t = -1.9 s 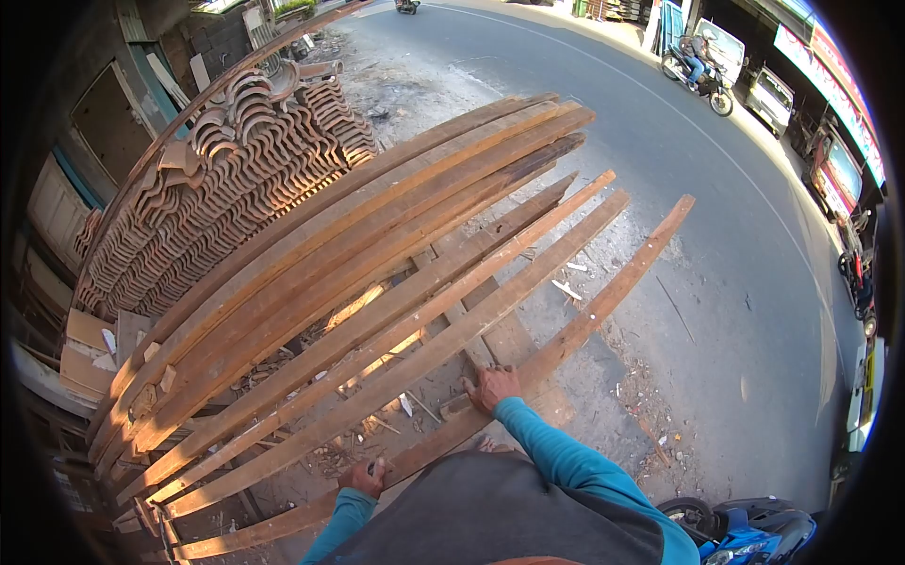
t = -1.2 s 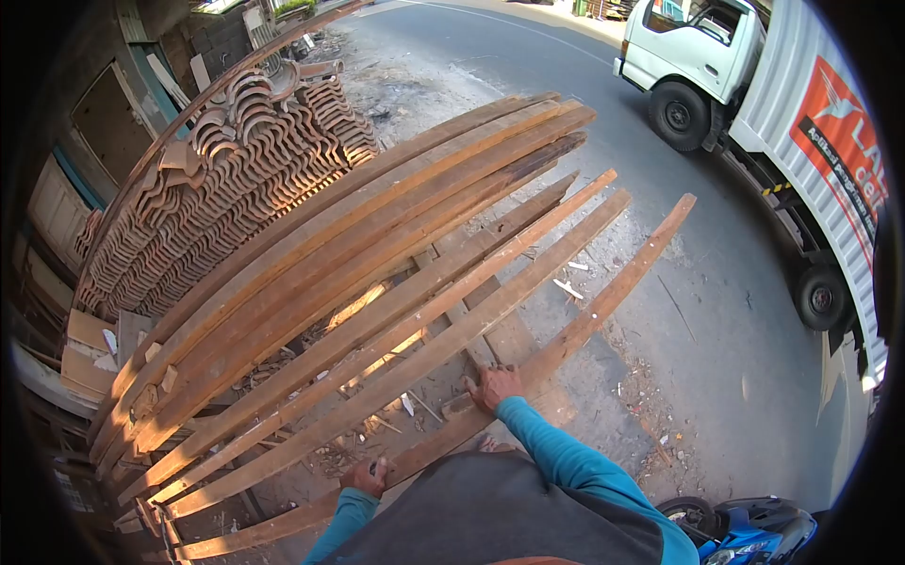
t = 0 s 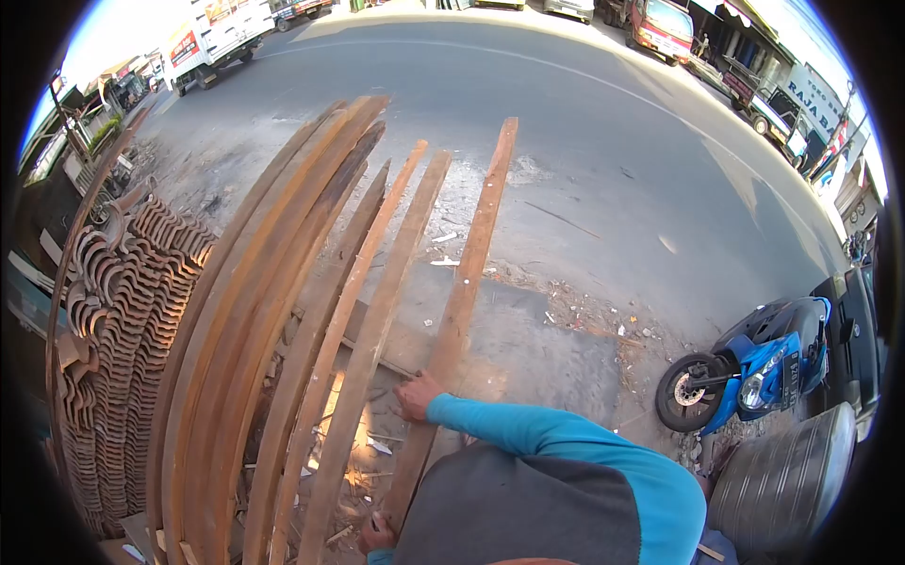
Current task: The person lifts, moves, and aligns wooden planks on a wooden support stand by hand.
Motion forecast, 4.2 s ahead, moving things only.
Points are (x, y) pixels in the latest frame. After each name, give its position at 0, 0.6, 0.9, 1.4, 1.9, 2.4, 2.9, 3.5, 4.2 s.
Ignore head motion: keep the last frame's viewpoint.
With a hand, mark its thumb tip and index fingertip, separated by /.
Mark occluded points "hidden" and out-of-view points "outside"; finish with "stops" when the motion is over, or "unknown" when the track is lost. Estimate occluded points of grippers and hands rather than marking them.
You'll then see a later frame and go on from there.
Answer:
left hand: (379, 514)/(384, 517) (378, 511)/(380, 515) (378, 510)/(379, 514) (378, 508)/(378, 511) (380, 516)/(380, 520) (377, 515)/(378, 523) (377, 516)/(375, 522) (353, 561)/(345, 561) outside

